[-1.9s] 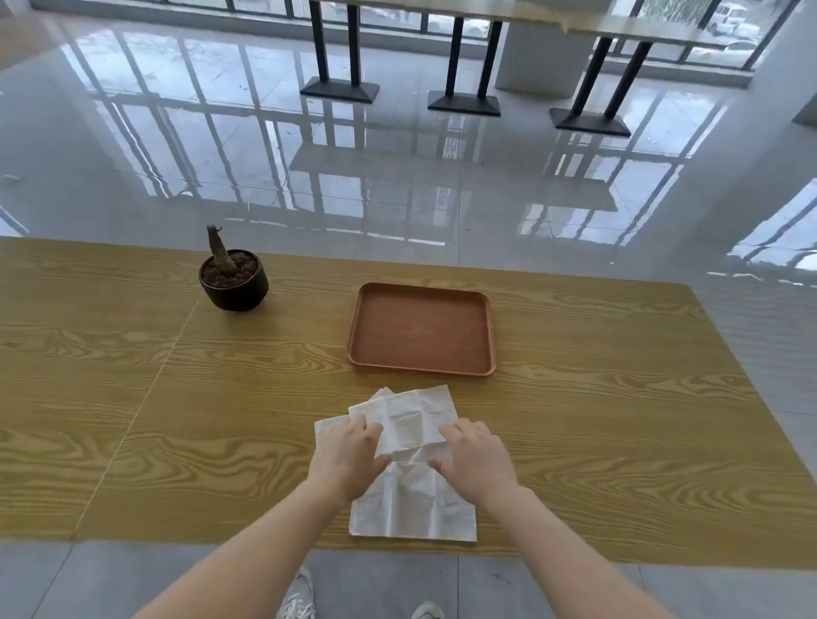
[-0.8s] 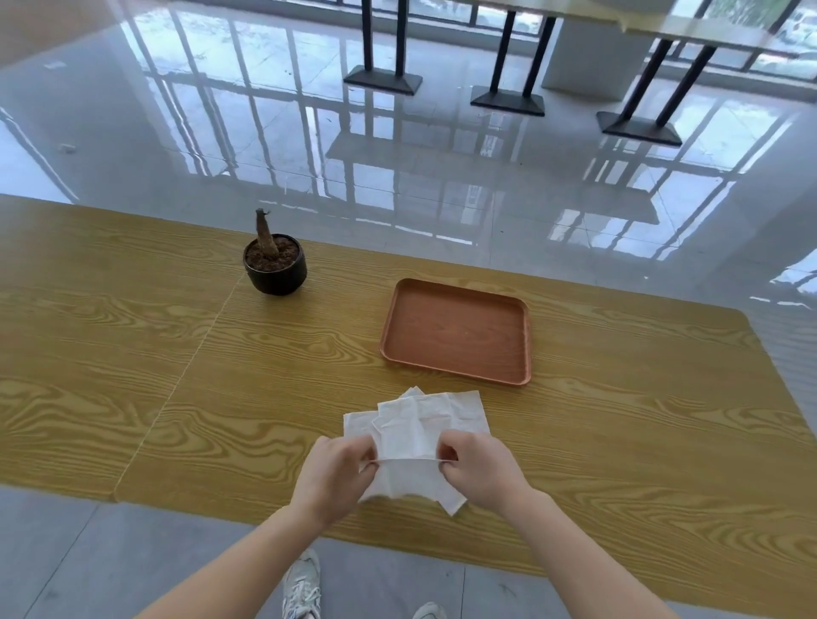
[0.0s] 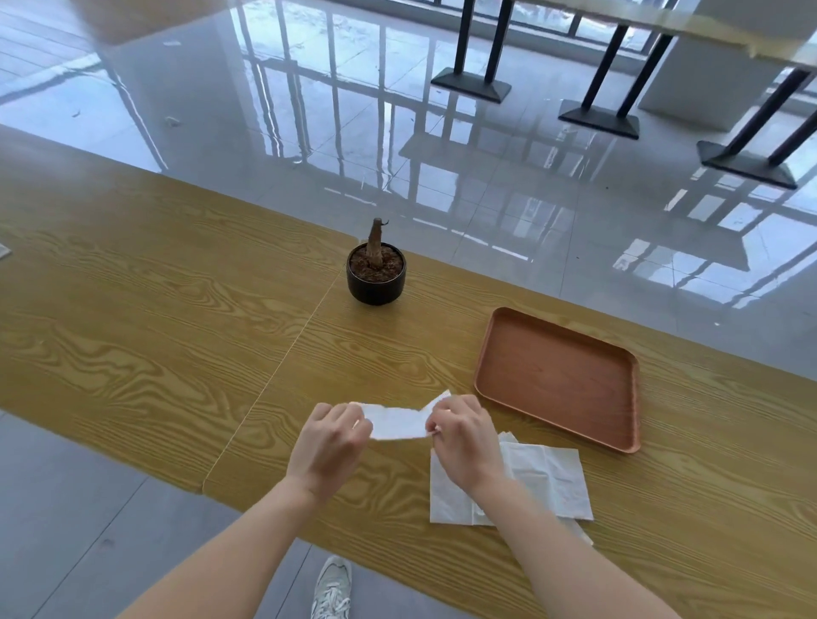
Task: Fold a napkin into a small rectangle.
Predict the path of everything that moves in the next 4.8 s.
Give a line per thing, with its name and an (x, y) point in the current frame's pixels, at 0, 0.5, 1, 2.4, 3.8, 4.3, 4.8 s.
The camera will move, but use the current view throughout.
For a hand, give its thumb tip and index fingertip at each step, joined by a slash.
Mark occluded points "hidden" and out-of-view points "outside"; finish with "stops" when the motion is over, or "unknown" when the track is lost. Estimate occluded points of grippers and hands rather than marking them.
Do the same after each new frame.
white paper napkin: (398, 421) (400, 433) (398, 431) (377, 432) (389, 434) stops
left hand: (335, 449)/(347, 450) (365, 453)/(363, 431) (347, 435)/(328, 400) (350, 438)/(328, 402) (374, 429)/(345, 405) (363, 419)/(359, 401) (364, 420)/(368, 417)
right hand: (447, 432)/(433, 434) (453, 448)/(447, 425) (448, 444)/(463, 428) (397, 466)/(400, 449) (406, 398)/(411, 389) (405, 396)/(405, 399) (408, 413)/(403, 405)

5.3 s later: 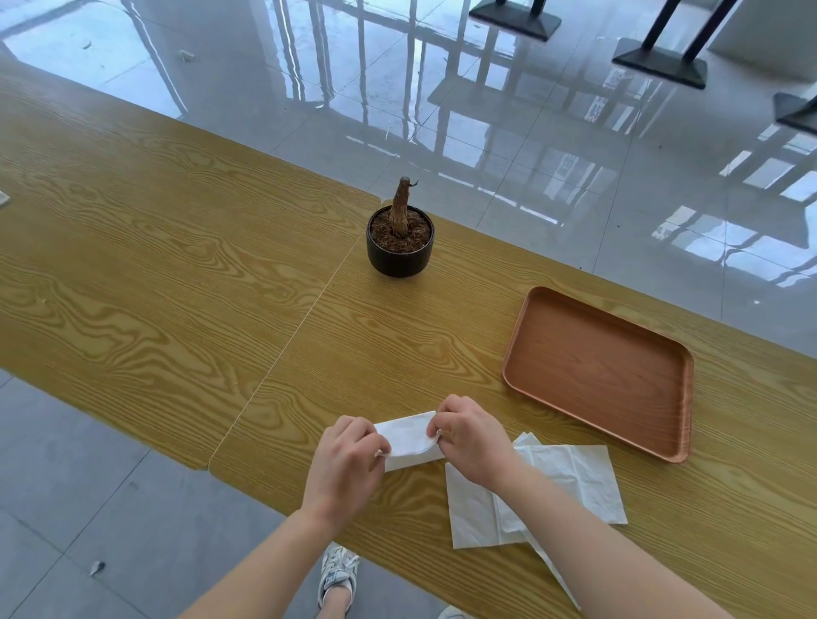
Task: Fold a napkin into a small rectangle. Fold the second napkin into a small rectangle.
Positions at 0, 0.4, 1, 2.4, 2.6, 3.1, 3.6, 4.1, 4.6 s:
white paper napkin: (408, 440) (411, 439) (411, 438) (420, 420) (428, 405) (435, 376) stops
white paper napkin: (476, 513) (476, 513) (476, 513) (476, 513) (476, 513) (476, 513) (476, 513) (660, 601) outside
white paper napkin: (569, 479) (569, 479) (569, 479) (569, 479) (569, 479) (569, 479) (560, 487) (604, 510) (716, 561)
white paper napkin: (527, 440) (527, 440) (527, 440) (527, 440) (527, 440) (527, 440) (527, 440) (664, 574) (702, 607)
left hand: (371, 463)/(382, 455) (388, 460)/(389, 444) (399, 471)/(391, 448) (389, 463)/(396, 448) (398, 443)/(404, 431) (402, 411)/(408, 397) (456, 497)/(457, 474) (464, 523)/(463, 479) (462, 502)/(471, 461)
right hand: (444, 432)/(431, 433) (432, 435)/(434, 433) (430, 438)/(441, 429) (424, 455)/(430, 446) (431, 437)/(436, 424) (436, 406)/(439, 387) (569, 490)/(564, 470) (564, 553)/(560, 506) (659, 581)/(662, 537)

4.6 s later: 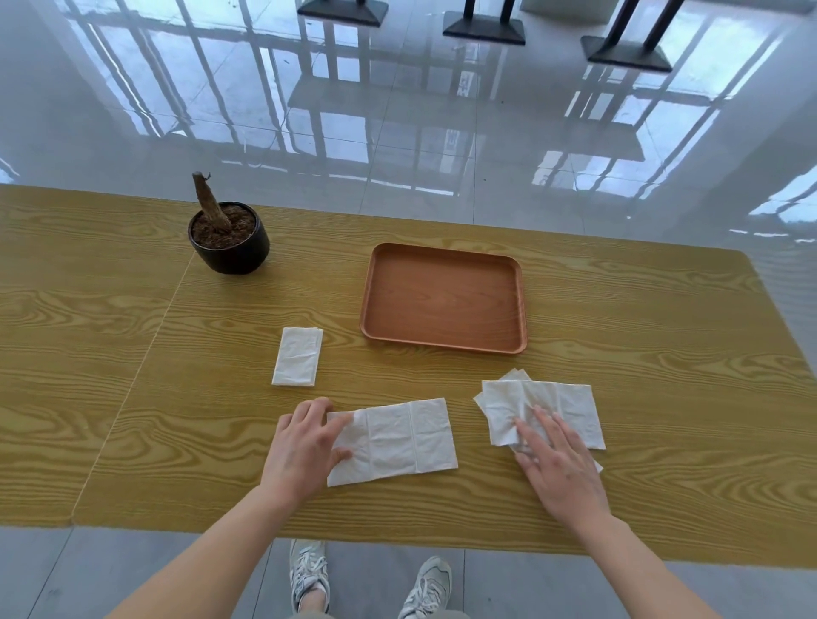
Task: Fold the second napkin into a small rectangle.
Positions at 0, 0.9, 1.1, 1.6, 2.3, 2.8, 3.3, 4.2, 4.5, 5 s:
white paper napkin: (392, 440) (391, 442) (393, 441) (379, 439) (383, 424) (391, 424) (393, 426) (395, 441) stops
white paper napkin: (523, 449) (560, 466) stops
left hand: (347, 453)/(348, 415) (354, 456)/(352, 428) (349, 458)/(345, 429) (353, 484)/(360, 459) (348, 471)/(344, 445) (373, 494)/(375, 461) (372, 416)/(354, 393) (361, 435)/(360, 432) (345, 470)/(357, 469) (399, 500)/(380, 441)
right hand: (521, 450)/(520, 416) (435, 416)/(439, 420) (440, 420)/(442, 418) (419, 419)/(423, 405) (413, 470)/(411, 451) (422, 455)/(417, 440) (412, 388)/(411, 377) (421, 418)/(410, 415) (438, 453)/(417, 447) (403, 489)/(406, 431)

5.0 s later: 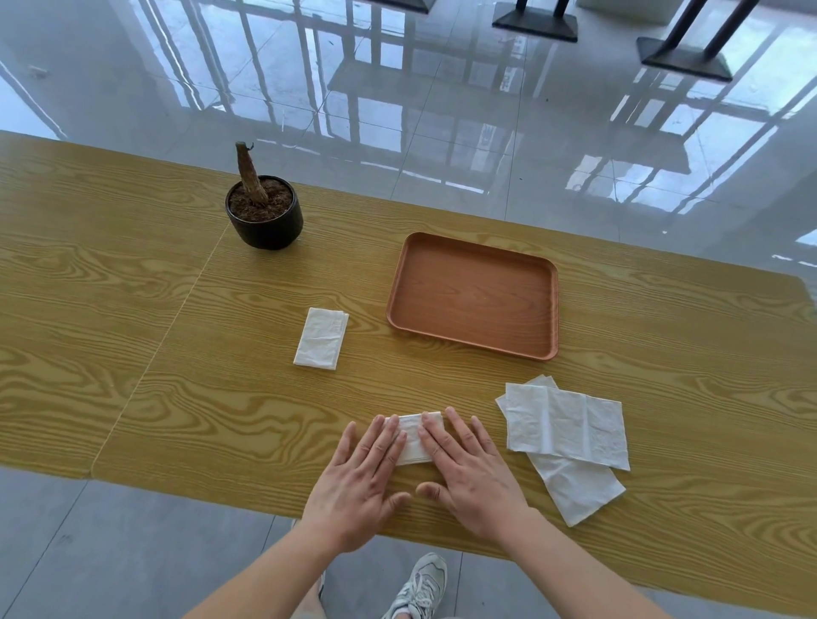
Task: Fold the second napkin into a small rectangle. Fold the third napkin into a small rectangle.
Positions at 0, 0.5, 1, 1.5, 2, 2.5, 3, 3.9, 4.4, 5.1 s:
white paper napkin: (414, 438) (409, 438) (410, 440) (400, 394) (397, 396) (351, 366) (320, 331) stops
left hand: (410, 494)/(397, 432) (384, 457)/(377, 454) (380, 445)/(363, 424) (406, 421)/(398, 427) (388, 422)/(385, 423) (338, 386)/(335, 385) (303, 345)/(300, 343) (302, 346)/(298, 343) (360, 382)/(366, 371) (529, 399)/(518, 382)
right hand: (416, 484)/(424, 426) (432, 430)/(432, 410) (430, 423)/(433, 423) (427, 409)/(434, 409) (414, 420)/(422, 423) (364, 391)/(372, 392) (328, 350)/(335, 354) (331, 354)/(339, 357) (452, 397)/(453, 400) (592, 407)/(589, 389)

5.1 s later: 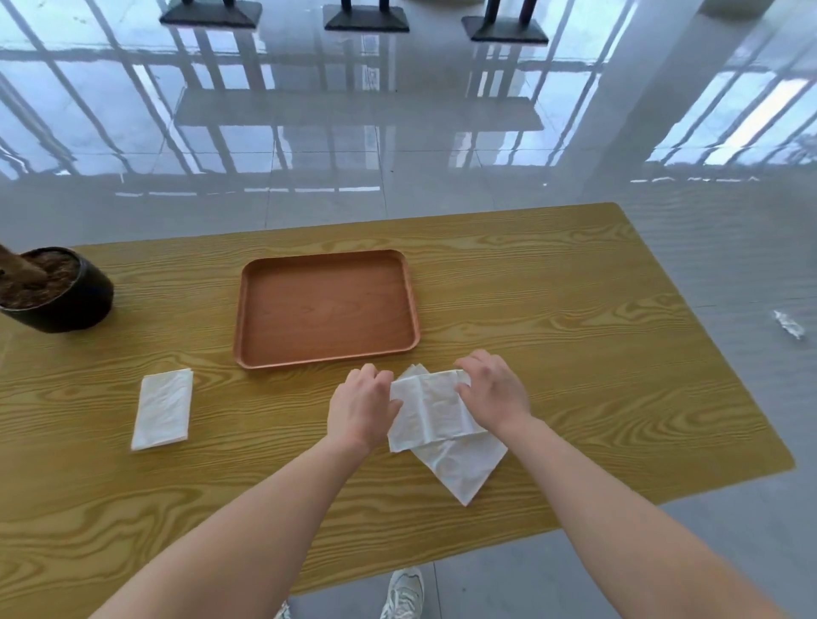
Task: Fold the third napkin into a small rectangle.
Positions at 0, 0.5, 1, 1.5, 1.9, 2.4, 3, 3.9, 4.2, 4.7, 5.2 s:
white paper napkin: (434, 408) (438, 410) (431, 402) (290, 408) (297, 460) (302, 458) (309, 456) (285, 463) (296, 451) (301, 456) (299, 461)
left hand: (400, 395)/(389, 381) (394, 394)/(395, 388) (386, 381)/(381, 384) (223, 434)/(230, 435) (207, 519)/(229, 507) (271, 506)/(274, 468) (269, 507)/(277, 474) (271, 512)/(267, 475) (274, 512)/(263, 477) (278, 515)/(274, 479) (268, 505)/(265, 475)
right hand: (461, 381)/(457, 364) (463, 380)/(460, 378) (462, 381)/(461, 379) (363, 407)/(345, 412) (347, 485)/(330, 473) (365, 456)/(374, 470) (370, 460)/(374, 470) (331, 469)/(316, 458) (325, 495)/(318, 484) (334, 502)/(329, 486) (325, 452)/(326, 443)

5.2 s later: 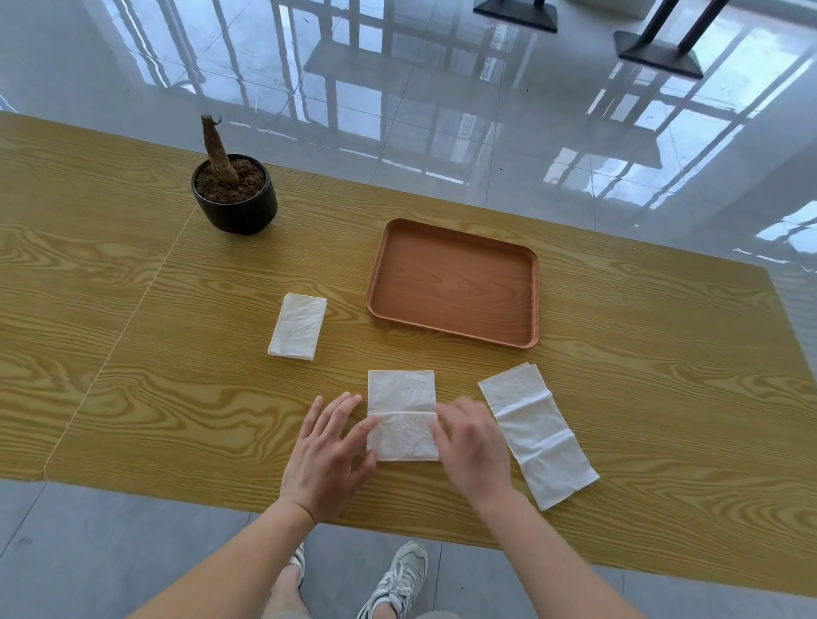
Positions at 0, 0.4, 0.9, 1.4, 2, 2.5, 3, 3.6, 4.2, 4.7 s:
white paper napkin: (402, 415) (403, 416) (406, 412) (406, 428) (406, 436) (406, 436) (402, 436) stops
left hand: (371, 444)/(372, 416) (388, 390)/(366, 359) (394, 385)/(383, 370) (372, 422)/(380, 418) (374, 446)/(384, 431) (394, 463)/(394, 427) (388, 467)/(374, 410) (309, 413)/(281, 378) stops
right hand: (435, 415)/(436, 407) (428, 380)/(430, 376) (436, 384)/(437, 378) (437, 409)/(429, 408) (440, 442)/(427, 423) (422, 462)/(420, 424) (417, 458)/(426, 416) (424, 425)/(426, 415) (430, 425)/(425, 420) (424, 425)/(424, 423)

